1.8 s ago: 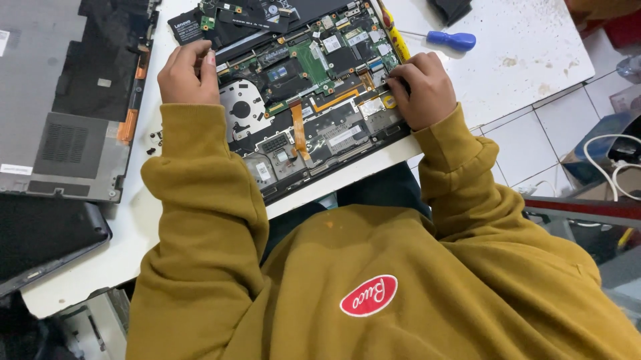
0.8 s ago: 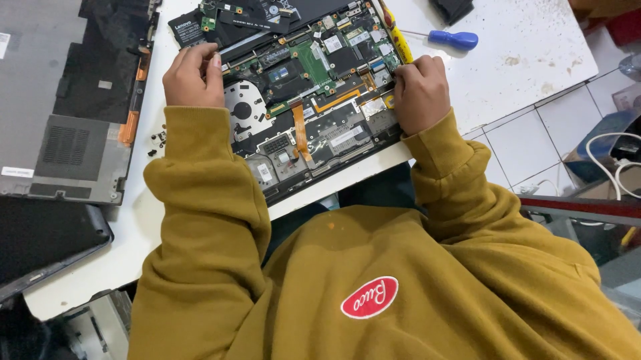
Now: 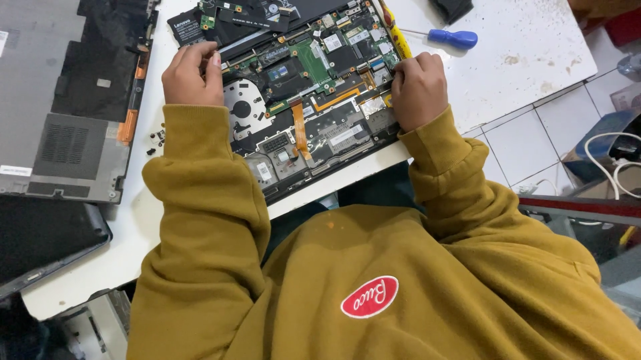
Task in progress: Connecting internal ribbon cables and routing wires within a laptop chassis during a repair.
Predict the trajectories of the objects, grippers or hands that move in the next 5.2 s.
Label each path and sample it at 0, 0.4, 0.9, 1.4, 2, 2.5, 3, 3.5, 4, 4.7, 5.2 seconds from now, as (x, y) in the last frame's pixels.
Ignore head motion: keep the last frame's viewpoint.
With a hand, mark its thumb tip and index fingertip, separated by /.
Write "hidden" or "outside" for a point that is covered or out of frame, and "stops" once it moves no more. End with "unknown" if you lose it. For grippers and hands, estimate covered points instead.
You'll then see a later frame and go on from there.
black ribbon cable with green circuit board: (240, 18) (240, 18) (240, 18) (240, 18) (240, 18) (240, 18) (240, 18) (237, 21) (215, 15) (244, 78) (247, 110)
left hand: (213, 56)/(216, 44) (213, 56)/(215, 44) (214, 56)/(216, 44) (213, 56)/(215, 45) (213, 56)/(216, 44) (212, 61)/(217, 46) (218, 70)/(228, 58) (224, 67)/(228, 56) (180, 60)/(189, 46) (177, 66)/(186, 53) (195, 95)/(199, 89)
right hand: (401, 67)/(398, 71) (398, 69)/(397, 71) (399, 65)/(398, 70) (398, 63)/(397, 63) (400, 64)/(394, 64) (385, 8)/(389, 14) (255, 4)/(269, 8) (260, 25)/(269, 20) (228, 21)/(235, 10) (245, 84)/(238, 65) (256, 117)/(242, 100)

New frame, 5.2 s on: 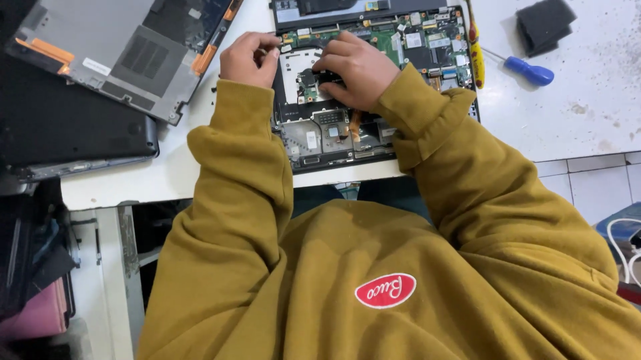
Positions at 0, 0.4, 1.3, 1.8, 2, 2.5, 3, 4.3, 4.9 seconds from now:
black ribbon cable with green circuit board: (319, 77) (321, 53) (319, 63) (315, 72) (312, 78) (309, 81) (307, 83) stops
left hand: (275, 49)/(281, 44) (272, 50)/(278, 44) (295, 107)/(298, 92) (294, 102)/(294, 92) (294, 99)/(293, 92) (288, 98)/(281, 91) (289, 97)/(279, 86) (289, 98)/(286, 83) (288, 97)/(284, 83)
right hand: (321, 87)/(315, 67) (323, 64)/(320, 43) (315, 64)/(314, 43) (312, 76)/(308, 48) (308, 83)/(302, 55) (305, 87)/(300, 59) (303, 90)/(299, 61) stops

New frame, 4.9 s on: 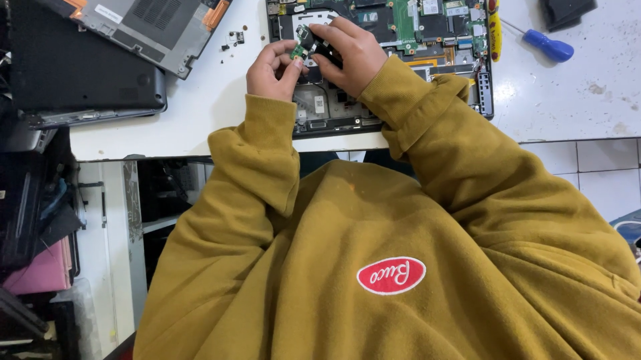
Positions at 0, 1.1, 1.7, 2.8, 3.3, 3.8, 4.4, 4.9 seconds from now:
black ribbon cable with green circuit board: (317, 45) (318, 46) (316, 47) (305, 49) (305, 59) (308, 56) stops
left hand: (299, 61)/(296, 46) (299, 61)/(296, 41) (299, 62)/(298, 49) (278, 66)/(258, 41) (273, 74)/(263, 52) (269, 71)/(274, 55) (346, 94)/(332, 62) (345, 87)/(339, 56)

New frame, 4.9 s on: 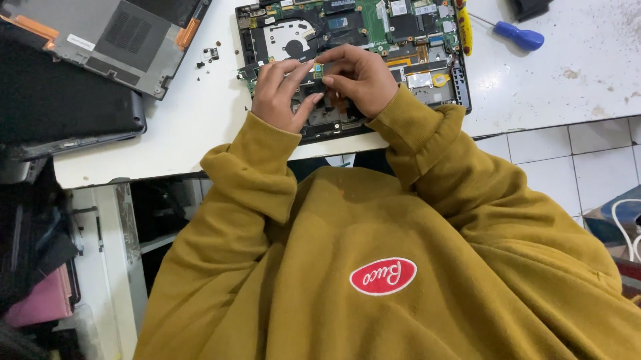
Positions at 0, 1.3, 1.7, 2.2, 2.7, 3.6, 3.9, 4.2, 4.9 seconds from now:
small gold-edged circuit module: (317, 70) (318, 106) (318, 106) stops
left hand: (320, 91)/(310, 62) (305, 85)/(308, 79) (320, 120)/(316, 88) (319, 114)/(315, 92) (314, 117)/(313, 93) (320, 116)/(317, 95) stops
right hand: (323, 76)/(318, 63) (323, 78)/(321, 78) (336, 101)/(323, 98) (334, 110)/(334, 111) stops

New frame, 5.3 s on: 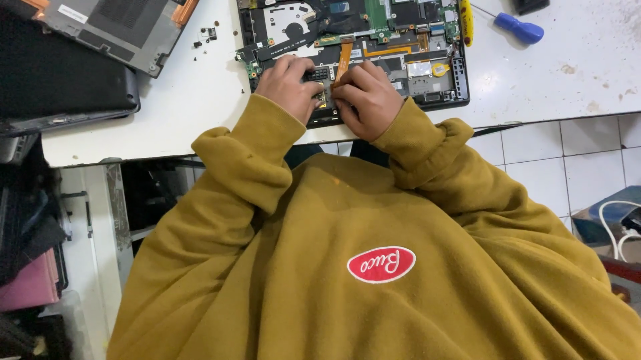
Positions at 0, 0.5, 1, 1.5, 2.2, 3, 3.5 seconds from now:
left hand: (317, 102)/(320, 88) (302, 89)/(312, 80) (294, 94)/(312, 86) (306, 99)/(320, 97) (313, 96)/(318, 95) (305, 97)/(318, 92) (302, 92)/(314, 85)

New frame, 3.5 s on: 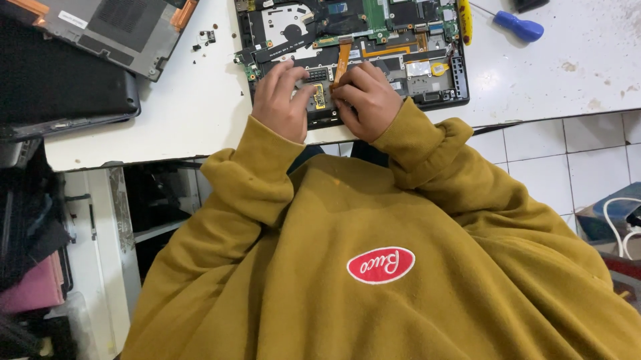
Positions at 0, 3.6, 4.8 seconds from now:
small silver metal bracket: hidden outside (328, 31)
left hand: (301, 92)/(313, 85) (328, 102)/(329, 92) (310, 82)/(312, 62)
right hand: (337, 97)/(333, 96) outside (335, 34)/(326, 27)

